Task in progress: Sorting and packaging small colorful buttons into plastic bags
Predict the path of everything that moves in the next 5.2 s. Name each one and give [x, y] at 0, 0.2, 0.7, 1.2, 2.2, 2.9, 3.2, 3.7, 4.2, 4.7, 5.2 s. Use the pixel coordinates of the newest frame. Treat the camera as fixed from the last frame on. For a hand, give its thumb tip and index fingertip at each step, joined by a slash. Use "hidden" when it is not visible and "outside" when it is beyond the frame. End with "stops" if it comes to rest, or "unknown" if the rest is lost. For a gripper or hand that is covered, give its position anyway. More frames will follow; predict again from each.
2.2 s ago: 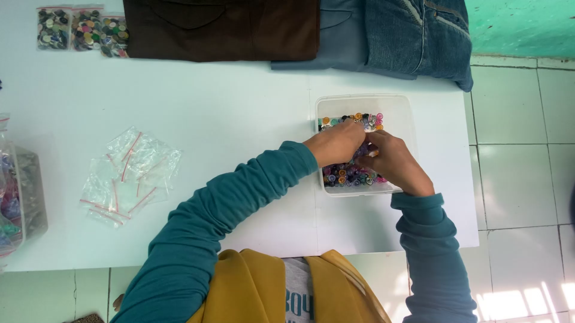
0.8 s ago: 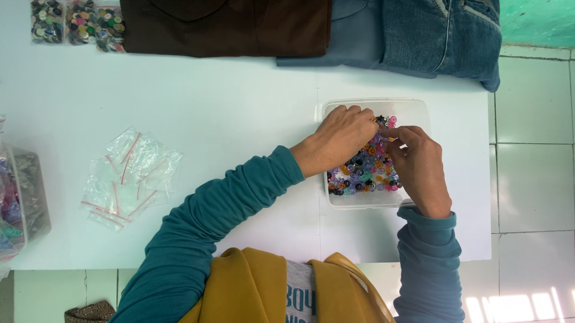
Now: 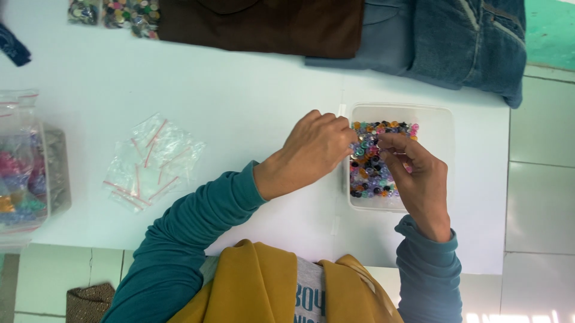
translucent purple button: [357, 142] [298, 133] [267, 129] stops
translucent purple button: hidden hidden hidden hidden hidden hidden hidden hidden [311, 170] [275, 150] [271, 149]
left hand: [348, 148]/[347, 143] [295, 138]/[295, 132] [262, 133]/[262, 127] [266, 129]/[268, 123] [391, 130]/[387, 140] [394, 131]/[390, 139] [401, 133]/[395, 139] [414, 131]/[413, 133] [280, 161]/[280, 157] [258, 146]/[257, 146] [249, 141]/[251, 138]
right hand: [385, 156]/[381, 137] [326, 155]/[326, 136] [274, 131]/[269, 116] [284, 143]/[282, 132] [407, 152]/[399, 144] [420, 146]/[411, 136] [423, 146]/[419, 128] [420, 142]/[419, 126] [308, 178]/[308, 162] [273, 154]/[269, 137] [278, 153]/[274, 136]

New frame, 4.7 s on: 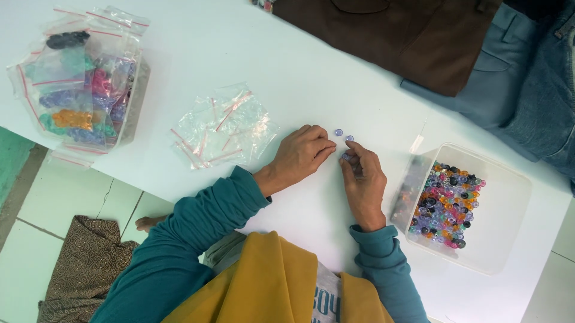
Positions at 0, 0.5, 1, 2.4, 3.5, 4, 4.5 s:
translucent purple button: hidden hidden hidden [421, 185] [321, 165] stops
left hand: [332, 147]/[330, 147] [330, 141]/[332, 138] [422, 189]/[428, 184] [419, 193]/[430, 188] [328, 169]/[328, 157] [357, 175]/[355, 172] [422, 210]/[421, 217]
right hand: [345, 161]/[349, 143] [352, 161]/[356, 145] [438, 205]/[435, 194] [452, 212]/[456, 203] [338, 175]/[343, 158] [365, 197]/[365, 188] [446, 230]/[446, 220]

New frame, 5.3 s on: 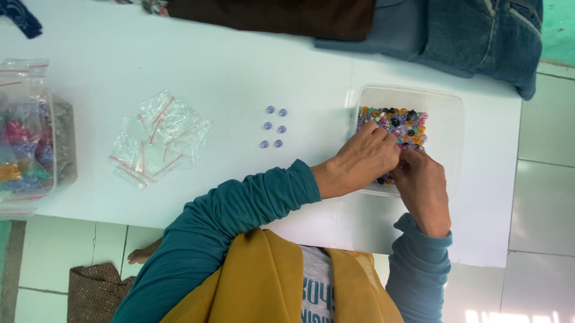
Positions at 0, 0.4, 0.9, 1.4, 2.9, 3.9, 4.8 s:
small clear zip bag with red stripe: [174, 123] [174, 123] [174, 123] [174, 123] [174, 123] [174, 123] [180, 141]
translucent purple button: hidden [302, 156] [257, 166] hidden [262, 164] stops
translucent purple button: hidden [344, 167] [274, 166] hidden [277, 166] stops
left hand: [384, 150]/[385, 153] [302, 158]/[304, 154] [261, 170]/[256, 162] [267, 160]/[266, 151] [362, 151]/[364, 159] [255, 186]/[254, 180] [175, 173]/[173, 168]
right hand: [393, 165]/[395, 163] [338, 169]/[342, 165] [273, 166]/[275, 161] [279, 168]/[280, 160] [386, 161]/[388, 154] [273, 186]/[277, 178] [192, 144]/[192, 136]

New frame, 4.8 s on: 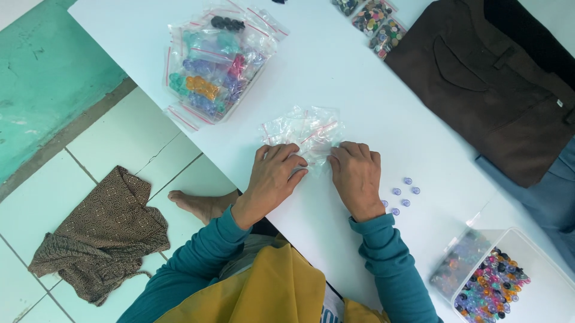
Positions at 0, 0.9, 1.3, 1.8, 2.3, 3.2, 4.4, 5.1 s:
small clear zip bag with red stripe: [319, 146] [395, 173] [427, 180] [428, 185] [416, 184] [411, 167] stops
translucent purple button: [405, 203] [405, 203] [405, 203] [405, 203] [405, 203] [405, 203] [405, 203] [434, 186]
left hand: [304, 170]/[303, 165] [405, 165]/[407, 162] [425, 178]/[422, 177] [428, 194]/[449, 173] [416, 206]/[439, 182] [410, 188]/[432, 163] [413, 188]/[428, 162] [411, 191]/[427, 163]
right hand: [332, 158]/[335, 152] [406, 204]/[407, 193] [444, 195]/[453, 188] [421, 194]/[425, 195] [423, 199]/[419, 199] [415, 183]/[422, 178] [427, 188]/[432, 185] [431, 188]/[437, 181]

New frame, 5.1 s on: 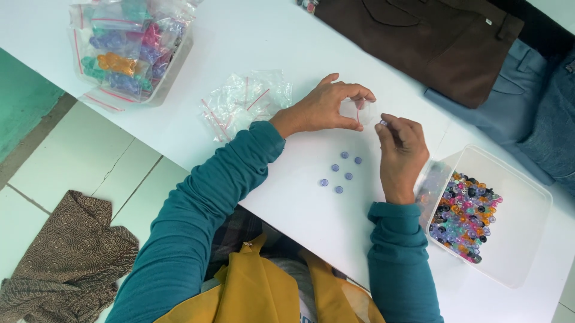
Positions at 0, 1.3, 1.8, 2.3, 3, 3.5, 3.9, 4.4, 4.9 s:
small clear zip bag with red stripe: [356, 110] [355, 110] [354, 110] [352, 108] [352, 103] [352, 102] [356, 115] [358, 121] [347, 82]
translucent purple button: [358, 160] hidden [353, 148] [380, 110] hidden hidden hidden hidden hidden
translucent purple button: [335, 168] [335, 168] [335, 168] [335, 168] [335, 168] [325, 160] [381, 134] [372, 129] hidden
translucent purple button: [349, 176] [349, 176] [349, 176] [349, 176] [349, 176] [366, 155] [383, 136] [378, 130] hidden
left hand: [363, 132]/[371, 101] [365, 130]/[373, 99] [361, 130]/[370, 98] [360, 129]/[373, 95] [359, 125]/[372, 89] [358, 120]/[370, 86] [359, 134]/[373, 100] [362, 143]/[376, 110] [358, 101]/[362, 62]
right hand: [381, 124]/[384, 116] [354, 158]/[360, 149] [348, 152]/[347, 142] [376, 117]/[383, 102] [378, 118]/[382, 110] [325, 158]/[322, 150] [374, 129]/[380, 120] [376, 124]/[384, 113] [327, 183]/[333, 160]

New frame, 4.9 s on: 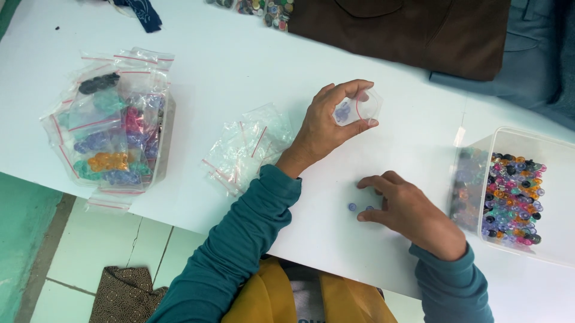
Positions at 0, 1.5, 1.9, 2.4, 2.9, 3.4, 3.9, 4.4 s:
small clear zip bag with red stripe: [356, 109] [380, 141] [381, 136] [401, 130] [406, 133] [404, 141] [404, 128] [405, 128]
left hand: [374, 126]/[368, 84] [393, 159]/[399, 119] [385, 159]/[393, 109] [383, 148]/[382, 140] [380, 152]/[380, 140] [385, 149]/[385, 143] [385, 135]/[386, 135] [386, 140]/[385, 136]
right hand: [364, 215]/[361, 186] [406, 149]/[413, 135] [374, 145]/[377, 144] [405, 137]/[403, 125] [397, 141]/[396, 142] [389, 141]/[391, 141] [388, 139]/[390, 138] [392, 140]/[391, 144]

